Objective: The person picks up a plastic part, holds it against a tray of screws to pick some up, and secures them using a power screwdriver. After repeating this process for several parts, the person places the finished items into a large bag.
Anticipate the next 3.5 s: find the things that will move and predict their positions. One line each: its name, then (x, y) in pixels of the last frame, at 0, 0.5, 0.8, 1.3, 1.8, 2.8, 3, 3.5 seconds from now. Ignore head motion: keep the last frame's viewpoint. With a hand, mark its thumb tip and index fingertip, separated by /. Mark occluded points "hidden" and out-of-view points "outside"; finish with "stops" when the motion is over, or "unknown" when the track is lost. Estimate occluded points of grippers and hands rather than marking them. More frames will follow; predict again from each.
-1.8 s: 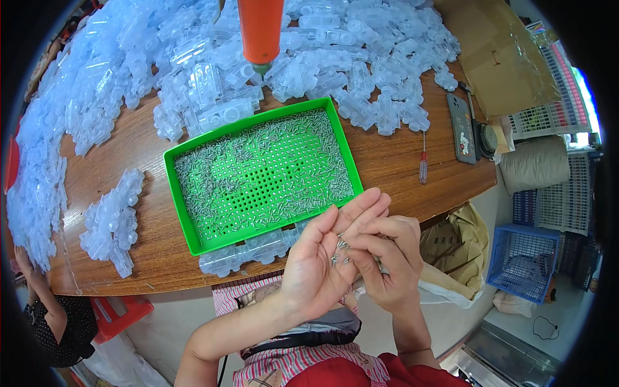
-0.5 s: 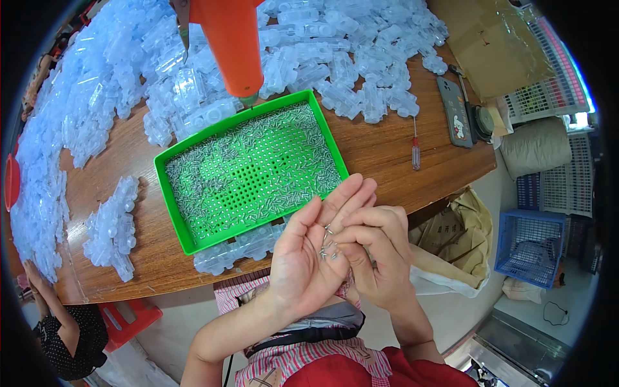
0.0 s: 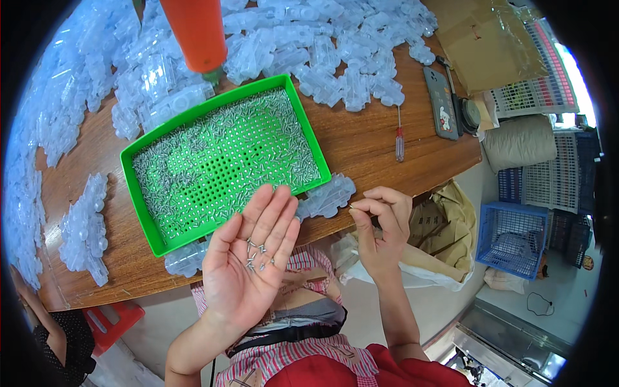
handful of small silver screws: (256, 257) (257, 260) (258, 261) (280, 253) (282, 254) (283, 253) (283, 254) (231, 260)
right hand: (354, 208)/(358, 204) (340, 210)/(346, 205) (340, 208)/(347, 202) (349, 217)/(359, 201) (301, 254)/(302, 239) (307, 248)/(310, 241) (308, 249)/(308, 243) (354, 214)/(360, 208)

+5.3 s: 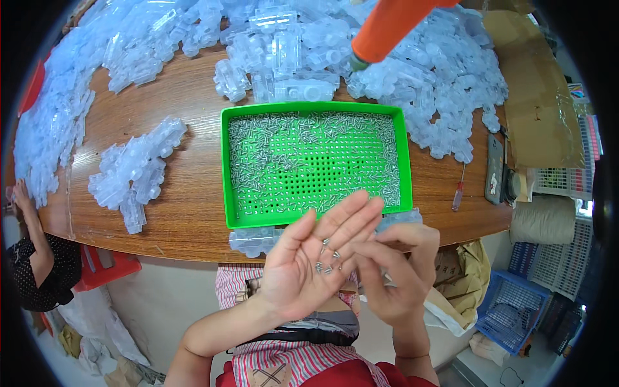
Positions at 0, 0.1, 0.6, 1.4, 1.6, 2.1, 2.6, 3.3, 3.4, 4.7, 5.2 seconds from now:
handful of small silver screws: (327, 260) (330, 261) (329, 261) (326, 253) (303, 248) (303, 253) (326, 257) (323, 260) (323, 260) (323, 262) (332, 270)
left hand: (304, 208)/(355, 190) (314, 209)/(365, 196) (318, 208)/(371, 196) (308, 201)/(356, 181) (282, 198)/(329, 176) (280, 202)/(326, 179) (310, 203)/(360, 188) unknown
right hand: (365, 256)/(369, 243) (352, 267)/(355, 250) (341, 274)/(342, 258) (393, 255)/(400, 249) (397, 242)/(397, 237) (384, 236)/(385, 229) (379, 257)/(385, 245) (359, 266)/(362, 257) (371, 261)/(381, 251) (360, 262)/(362, 254) (346, 259)/(350, 249)

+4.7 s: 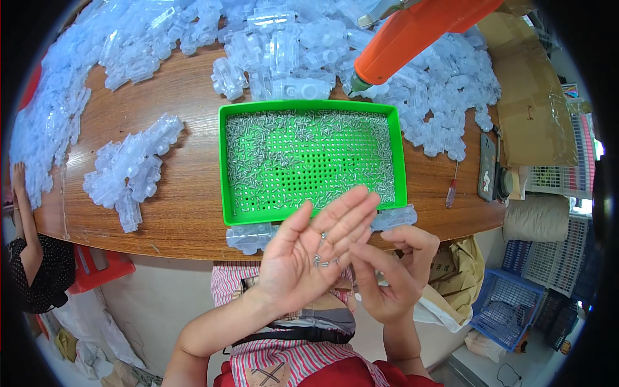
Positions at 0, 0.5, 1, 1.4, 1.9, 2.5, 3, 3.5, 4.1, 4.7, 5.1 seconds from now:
handful of small silver screws: (322, 256) (331, 264) (334, 267) (332, 266) (330, 263) (329, 263) (329, 262) (249, 251) (278, 260) (306, 268) (304, 267)
left hand: (306, 199)/(358, 190) (323, 206)/(374, 203) (325, 208)/(380, 203) (323, 209)/(376, 204) (318, 204)/(373, 197) unknown
right hand: (359, 257)/(361, 249) (344, 254)/(349, 243) (354, 269)/(356, 265) (354, 257)/(354, 247) (351, 269)/(351, 265) (345, 277)/(344, 256) (343, 274)/(349, 263) (363, 243)/(367, 237) (352, 239)/(353, 231) (329, 252)/(325, 243) (320, 257)/(313, 243)

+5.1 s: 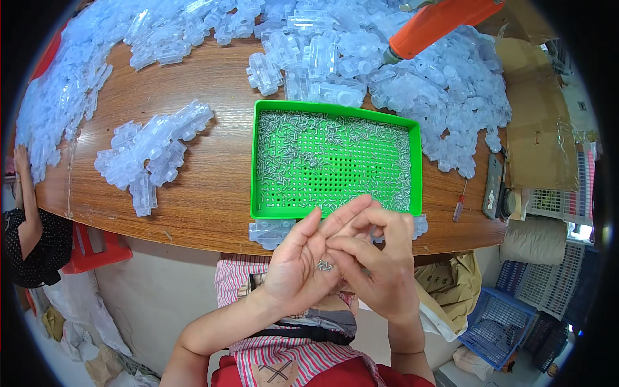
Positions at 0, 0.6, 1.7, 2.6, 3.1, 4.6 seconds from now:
handful of small silver screws: (325, 265) (324, 266) (258, 251) (292, 258) (311, 261) (244, 251)
left hand: (317, 207)/(367, 202) (315, 209)/(363, 204) (232, 192)/(280, 164) unknown
right hand: (340, 257)/(336, 243) (337, 253)/(339, 239) (364, 239)/(363, 230) (358, 241)/(359, 227) (330, 269)/(331, 252) (345, 254)/(353, 244)

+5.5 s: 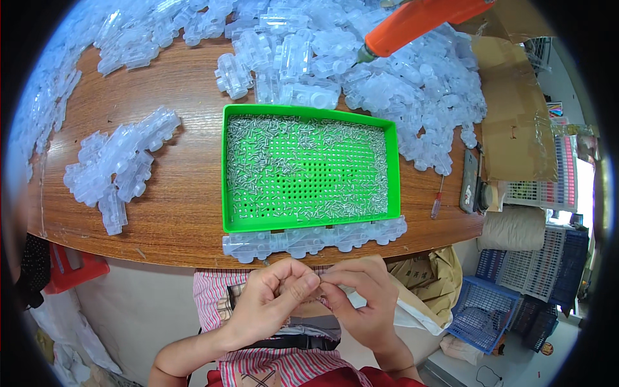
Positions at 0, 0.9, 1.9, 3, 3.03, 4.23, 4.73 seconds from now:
left hand: (314, 280)/(317, 281) (291, 263)/(312, 281) (275, 279)/(290, 298) (300, 270)/(306, 275) (300, 270)/(306, 274) (259, 230)/(307, 224) (250, 224)/(310, 208)
right hand: (328, 286)/(332, 272) (327, 259)/(318, 253) (308, 276)/(316, 262) (316, 281)/(319, 273) (316, 281)/(319, 273) (314, 294)/(314, 288) (311, 283)/(309, 272)

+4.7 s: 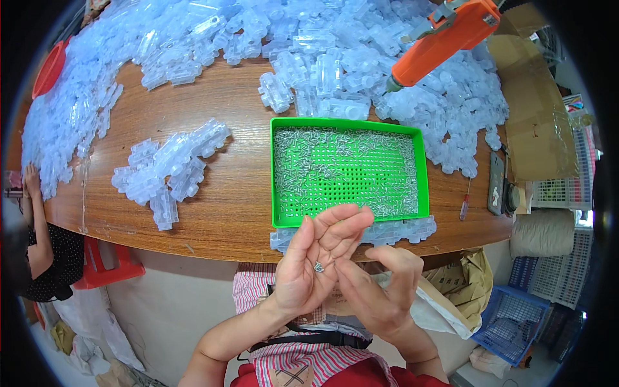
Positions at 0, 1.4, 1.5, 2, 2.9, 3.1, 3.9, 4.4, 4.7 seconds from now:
left hand: (298, 220)/(350, 205) (305, 260)/(331, 254) (304, 260)/(331, 254) (300, 259)/(331, 256) unknown
right hand: (350, 275)/(349, 262) (337, 245)/(339, 238) (337, 245)/(339, 239) (348, 247)/(346, 236) (323, 292)/(310, 277) (320, 294)/(309, 278) (329, 278)/(330, 264) (323, 283)/(322, 273) (331, 266)/(333, 260)

